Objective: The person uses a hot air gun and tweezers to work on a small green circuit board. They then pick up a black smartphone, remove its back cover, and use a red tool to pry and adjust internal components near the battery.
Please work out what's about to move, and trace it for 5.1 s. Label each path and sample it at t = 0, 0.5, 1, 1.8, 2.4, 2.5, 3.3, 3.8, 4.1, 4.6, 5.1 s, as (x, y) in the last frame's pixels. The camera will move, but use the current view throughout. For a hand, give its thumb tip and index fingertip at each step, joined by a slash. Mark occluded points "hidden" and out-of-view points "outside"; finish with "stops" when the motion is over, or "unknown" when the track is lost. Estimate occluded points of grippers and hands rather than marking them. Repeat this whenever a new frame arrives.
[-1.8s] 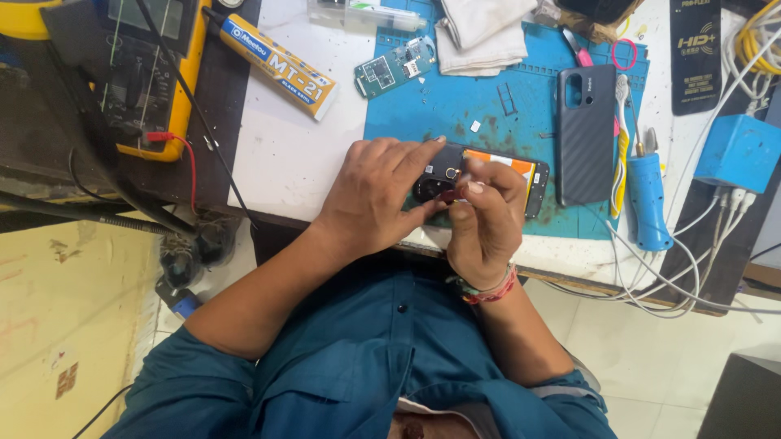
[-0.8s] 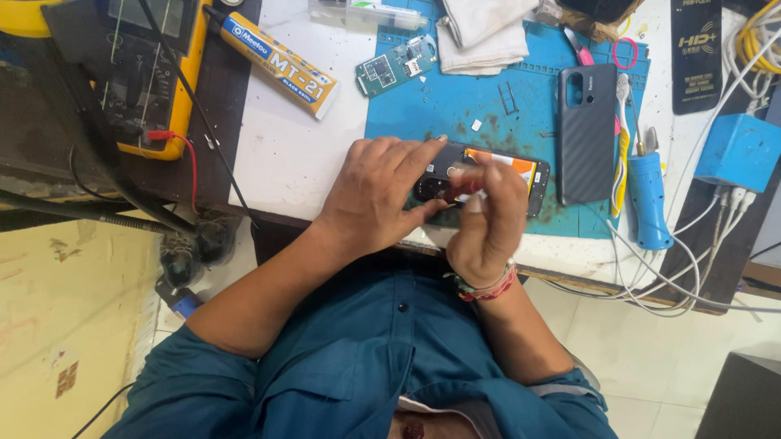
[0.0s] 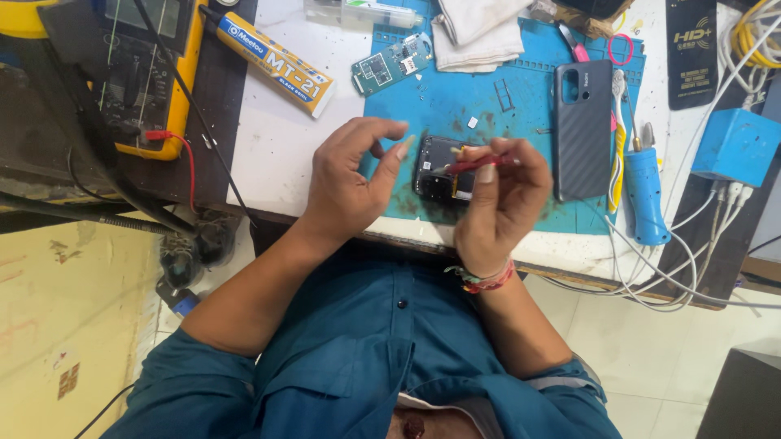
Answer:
red precision screwdriver: (478, 162) (457, 164) (435, 150) (444, 150) (441, 144) (446, 148) (434, 149) (440, 156) (465, 150) (456, 171) (446, 178)
left hand: (405, 153)/(403, 128) (406, 183)/(401, 166) (418, 212)/(427, 201) (422, 204)/(427, 189) (415, 207)/(415, 206) (409, 206)/(419, 206) (399, 158)/(413, 111) (424, 203)/(419, 146) (418, 186)/(416, 160) (405, 168)/(409, 156) (411, 174)/(415, 160)
right hand: (488, 169)/(520, 148) (453, 172)/(475, 158) (430, 172)/(434, 157) (452, 153)/(450, 136) (448, 148)/(452, 132) (463, 143)/(459, 124) (436, 157)/(436, 142) (456, 153)/(445, 136) (478, 156)/(506, 126) (469, 178)/(490, 149) (459, 186)/(475, 163)

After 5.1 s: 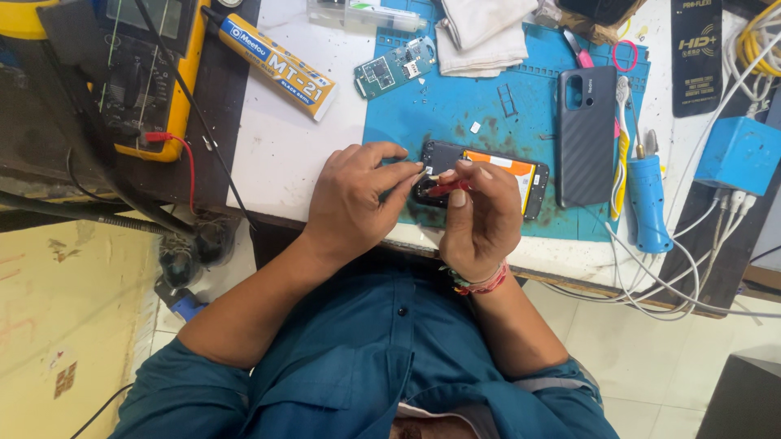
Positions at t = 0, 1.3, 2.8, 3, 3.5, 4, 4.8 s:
red precision screwdriver: (449, 187) (428, 189) (442, 182) (445, 176) (436, 176) (462, 171) (504, 181)
left hand: (414, 181)/(418, 167) (399, 169)/(417, 114) (423, 209)/(424, 135) (426, 207)/(426, 137) (420, 206)/(423, 140) (419, 202)/(419, 168) (438, 209)/(443, 122)
right hand: (462, 194)/(479, 171) (427, 192)/(430, 183) (442, 187)/(449, 175) (445, 180)/(457, 162) (452, 183)/(451, 168) (479, 179)/(504, 161) (480, 175)/(479, 150)

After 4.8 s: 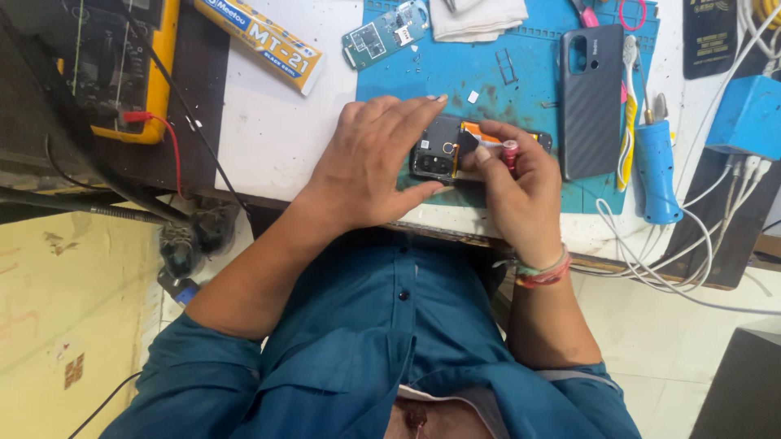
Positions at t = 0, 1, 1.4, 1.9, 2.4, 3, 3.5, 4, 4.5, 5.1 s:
red precision screwdriver: (509, 156) (515, 160) (510, 162) (508, 154) (473, 170) (489, 155) (480, 151) (502, 140) (515, 130) (496, 144)
left hand: (440, 189)/(440, 94) (439, 188)/(439, 91) (439, 187)/(444, 91) (441, 185)/(445, 111) (437, 182)/(446, 113) (442, 188)/(452, 117) (436, 184)/(442, 118) (439, 184)/(442, 116) (440, 182)/(454, 117) (440, 183)/(452, 119)
right hand: (484, 151)/(481, 124) (496, 126)/(470, 132) (487, 127)/(471, 133) (484, 136)/(463, 133) (442, 172)/(452, 158) (466, 153)/(467, 139) (455, 149)/(465, 145) (464, 150)/(458, 136) (478, 144)/(464, 133) (456, 158)/(467, 148)

